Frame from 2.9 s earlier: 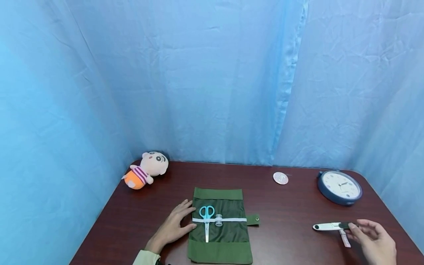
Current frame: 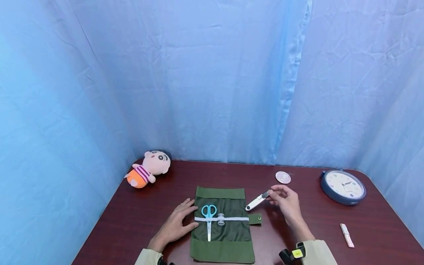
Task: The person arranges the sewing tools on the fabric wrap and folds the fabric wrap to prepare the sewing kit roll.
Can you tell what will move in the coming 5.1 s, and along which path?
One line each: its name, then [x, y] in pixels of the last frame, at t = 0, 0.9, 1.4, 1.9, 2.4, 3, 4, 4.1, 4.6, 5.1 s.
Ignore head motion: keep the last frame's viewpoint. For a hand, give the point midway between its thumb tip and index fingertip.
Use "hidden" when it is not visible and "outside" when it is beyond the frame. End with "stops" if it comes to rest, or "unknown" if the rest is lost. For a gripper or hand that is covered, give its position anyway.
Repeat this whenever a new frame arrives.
white thread snips with black blades: [258, 200] [238, 205] [237, 207] [235, 206] [231, 212] [229, 219] [229, 224] stops
right hand: [272, 189] [252, 193] [249, 194] [242, 190] [236, 193] [231, 199] [230, 205] [230, 204] [233, 200] [246, 195]

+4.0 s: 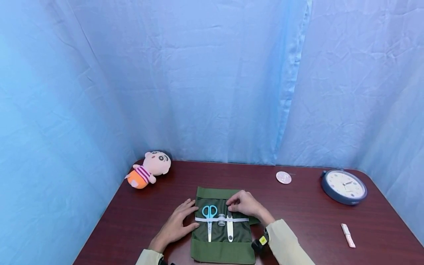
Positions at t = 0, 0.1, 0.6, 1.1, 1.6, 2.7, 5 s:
right hand: [230, 205] [230, 205] [234, 200] [246, 196] [265, 195] [320, 200] [338, 222]

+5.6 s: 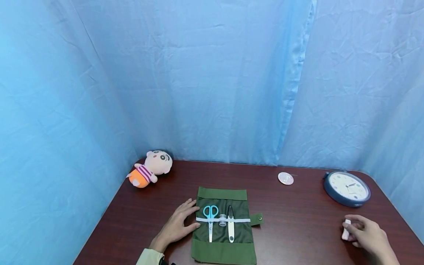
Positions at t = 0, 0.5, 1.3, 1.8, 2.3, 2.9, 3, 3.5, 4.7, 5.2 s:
small folded white ribbon bundle: [346, 230] [349, 222] [349, 220] [352, 213] [339, 205] [320, 197] [318, 196] [303, 192] [267, 190] [252, 193]
right hand: [344, 218] [352, 210] [350, 212] [352, 206] [339, 199] [320, 192] [317, 191] [303, 186] [268, 186] [254, 188]

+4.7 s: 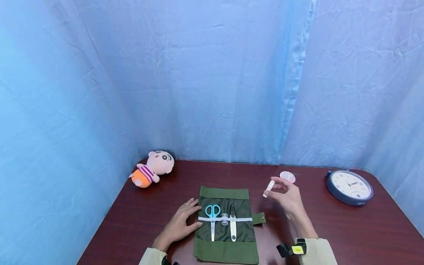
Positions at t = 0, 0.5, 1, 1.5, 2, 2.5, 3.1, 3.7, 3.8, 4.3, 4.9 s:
small folded white ribbon bundle: [269, 188] [254, 192] [246, 196] [244, 202] [244, 206] stops
right hand: [270, 185] [256, 188] [247, 193] [246, 199] [245, 204] [243, 205] [243, 207] [245, 207] [245, 207] stops

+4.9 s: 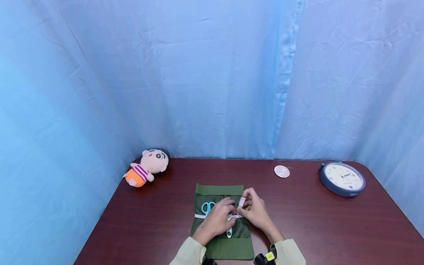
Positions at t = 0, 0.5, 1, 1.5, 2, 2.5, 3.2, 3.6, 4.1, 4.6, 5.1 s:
left hand: [238, 215] [237, 216] [236, 216] [236, 216] [237, 215] [237, 214] [204, 213] [203, 212] unknown

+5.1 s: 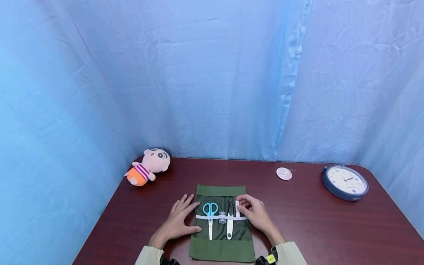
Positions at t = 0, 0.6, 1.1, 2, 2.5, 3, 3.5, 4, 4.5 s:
white thread snips with black blades: [230, 222] [230, 222] [230, 222] [230, 222] [230, 222] [230, 222] [230, 222] [231, 219] [236, 213]
green fabric wrap: [223, 222] [223, 222] [223, 222] [223, 222] [223, 222] [223, 223] [224, 222] [227, 220] [231, 217]
right hand: [239, 202] [239, 207] [239, 207] [250, 216] [255, 239] [247, 254] [251, 256] [258, 248] [263, 229]

